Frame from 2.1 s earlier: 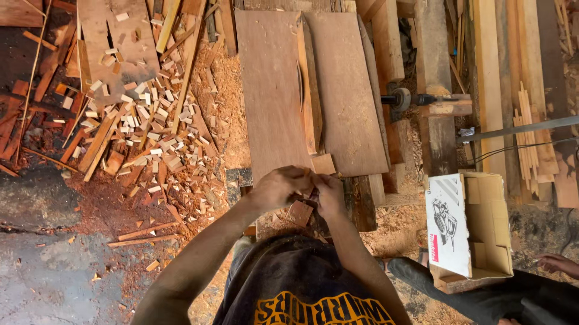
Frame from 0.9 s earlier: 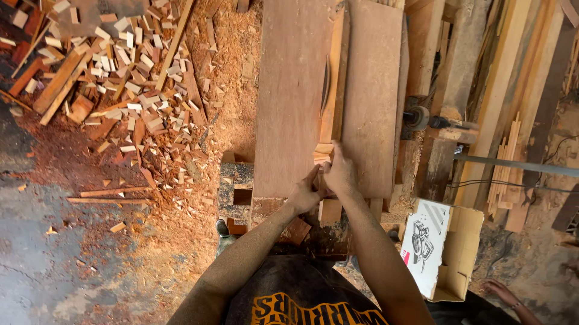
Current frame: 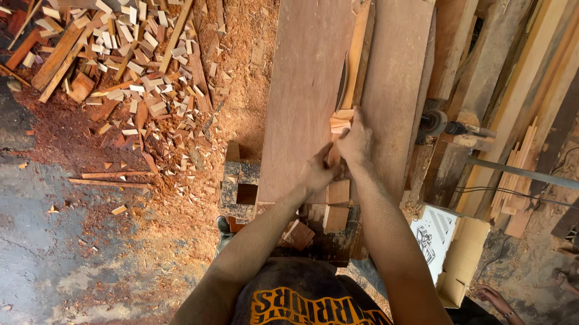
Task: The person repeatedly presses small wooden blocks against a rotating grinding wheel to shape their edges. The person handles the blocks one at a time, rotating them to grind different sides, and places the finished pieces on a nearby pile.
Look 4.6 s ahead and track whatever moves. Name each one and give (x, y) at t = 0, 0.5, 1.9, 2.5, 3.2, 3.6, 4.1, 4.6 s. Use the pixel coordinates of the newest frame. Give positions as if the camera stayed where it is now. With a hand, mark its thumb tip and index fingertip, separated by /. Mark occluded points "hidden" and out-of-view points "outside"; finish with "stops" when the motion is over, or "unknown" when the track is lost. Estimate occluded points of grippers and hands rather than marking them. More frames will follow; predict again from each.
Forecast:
notched orange-brown wooden block: (341, 121) (343, 104) (334, 208) (324, 206) (333, 143) (339, 121) (345, 111) (346, 137)
left hand: (343, 166)/(330, 138) (278, 196)/(276, 183) (305, 212)/(309, 200) (319, 195)/(324, 192) (336, 180)/(324, 150) (328, 175)/(330, 154) (264, 195)/(261, 181) (263, 210)/(263, 198)
right hand: (343, 129)/(359, 104) (347, 111)/(360, 88) (327, 222)/(354, 211) (329, 223)/(337, 191) (338, 155)/(348, 129) (342, 128)/(355, 101) (345, 118)/(360, 93) (348, 140)/(346, 126)

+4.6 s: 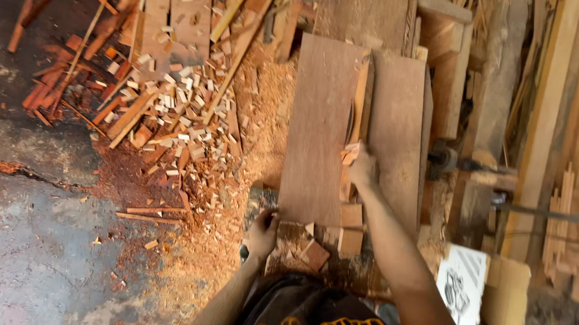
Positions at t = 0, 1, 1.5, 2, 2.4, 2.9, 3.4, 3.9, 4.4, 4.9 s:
notched orange-brown wooden block: (351, 153) (423, 269) hidden hidden hidden hidden hidden hidden hidden hidden
reddish square wooden block: (314, 255) (314, 255) (321, 237) (335, 221) (330, 201) (340, 167) (345, 142) (349, 128) (337, 188) (361, 216)
left hand: (278, 215)/(278, 206) (274, 193)/(270, 183) (312, 251)/(320, 219) (326, 225)/(327, 228) (320, 201)/(325, 205) (338, 203)/(330, 176) (341, 184)/(330, 162) (282, 206)/(278, 195) (312, 206)/(307, 197) (321, 224)/(325, 222)
right hand: (353, 156)/(351, 144) (436, 271)/(438, 263) (377, 256)/(382, 251) (337, 230)/(351, 210) (335, 214)/(345, 187) (343, 179)/(355, 156) (349, 154)/(359, 130) (354, 139)/(363, 116) (339, 204)/(351, 180) (353, 227)/(376, 215)

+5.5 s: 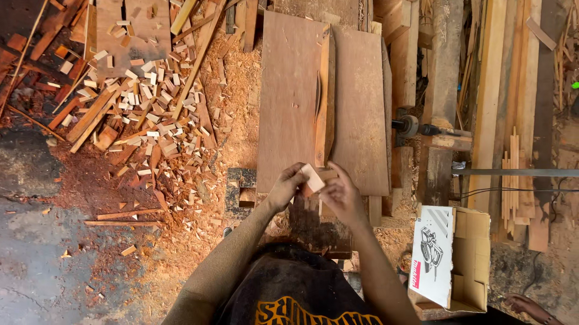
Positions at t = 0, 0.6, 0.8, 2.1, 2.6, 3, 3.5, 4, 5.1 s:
reddish square wooden block: (309, 180) (319, 153) (319, 145) (327, 106) (315, 172) (321, 167) (319, 134) (321, 112) (309, 196)
left hand: (305, 175)/(312, 170) (316, 179)/(310, 160) (316, 176)/(309, 155) (249, 181)/(246, 173) (308, 174)/(311, 171) (311, 173)/(314, 169) (322, 162)/(315, 140) (310, 165)/(304, 153) (303, 186)/(309, 189)
right hand: (320, 192)/(332, 164) (322, 165)/(330, 140) (322, 158)/(330, 133) (332, 113)/(334, 93) (320, 187)/(335, 165) (327, 176)/(334, 151) (323, 141)/(330, 119) (326, 117)/(333, 97) (323, 196)/(328, 178)

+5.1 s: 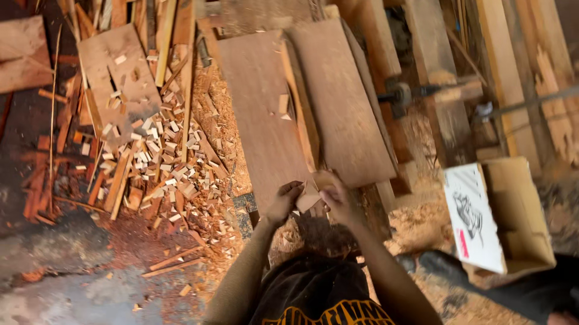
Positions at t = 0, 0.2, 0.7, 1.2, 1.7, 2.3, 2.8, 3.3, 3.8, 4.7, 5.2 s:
reddish square wooden block: (308, 197) (303, 195) (311, 146) (307, 130) (304, 106) (309, 171) (268, 93) (256, 152) (333, 215) hidden hidden
left hand: (301, 188)/(308, 189) (303, 186)/(309, 188) (301, 168)/(295, 158) (318, 158)/(307, 133) (298, 182)/(290, 166) (296, 170)/(293, 161) (262, 92)/(259, 89) (252, 147)/(252, 147) (318, 207)/(318, 203) (329, 207)/(322, 198) (312, 194)/(315, 188)
right hand: (322, 194)/(323, 174) (314, 203)/(307, 176) (314, 152)/(315, 128) (312, 138)/(315, 114) (311, 111)/(310, 88) (320, 178)/(318, 155) (345, 194)/(350, 178) (365, 201)/(368, 193) (343, 209)/(343, 203) (330, 217)/(343, 195) (335, 215)/(333, 185)

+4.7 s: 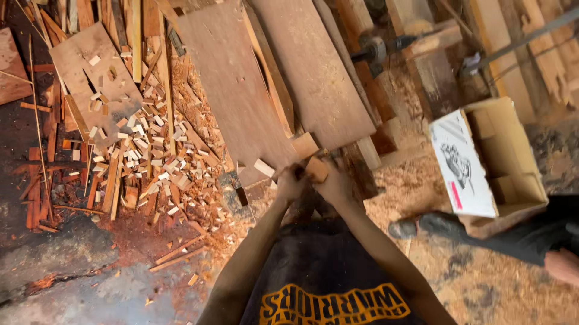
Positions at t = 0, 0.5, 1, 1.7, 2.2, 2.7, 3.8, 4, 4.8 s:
light tan square wooden block: (317, 170) (300, 167) (292, 133) (280, 103) (278, 85) (290, 142) (291, 180) (293, 174) (290, 117)
left hand: (310, 175)/(303, 167) (289, 162)/(292, 157) (295, 154)/(288, 140) (292, 133)/(277, 116) (259, 169)/(256, 161) (277, 177)/(272, 171) (278, 165)/(284, 167) (285, 162)/(296, 166) (302, 146)/(284, 125)
right hand: (311, 185)/(322, 161) (311, 179)/(307, 149) (299, 144)/(298, 116) (287, 113)/(287, 87) (285, 93)/(282, 66) (297, 151)/(288, 130) (295, 180)/(292, 154) (301, 184)/(294, 154) (301, 127)/(297, 100)

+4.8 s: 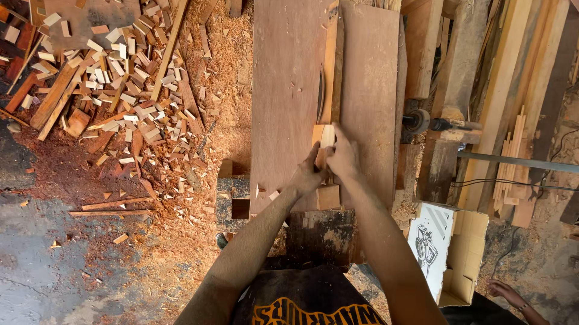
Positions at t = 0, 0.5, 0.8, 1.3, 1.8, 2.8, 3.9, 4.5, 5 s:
light tan square wooden block: (324, 135) (329, 116) (331, 104) (300, 195) (292, 189) (300, 170) (309, 100) (308, 144) (321, 176)
left hand: (327, 171)/(313, 140) (293, 186)/(283, 167) (284, 194)/(277, 182) (296, 197)/(295, 189) (287, 191)/(280, 190) (291, 165)/(293, 155) (299, 176)/(295, 154) (287, 177)/(281, 168) (287, 180)/(282, 177)
right hand: (330, 150)/(337, 122) (335, 127)/(343, 100) (338, 115)/(344, 90) (302, 212)/(310, 189) (299, 193)/(302, 189) (308, 182)/(316, 153) (315, 109)/(324, 84) (309, 150)/(318, 126) (314, 187)/(335, 171)

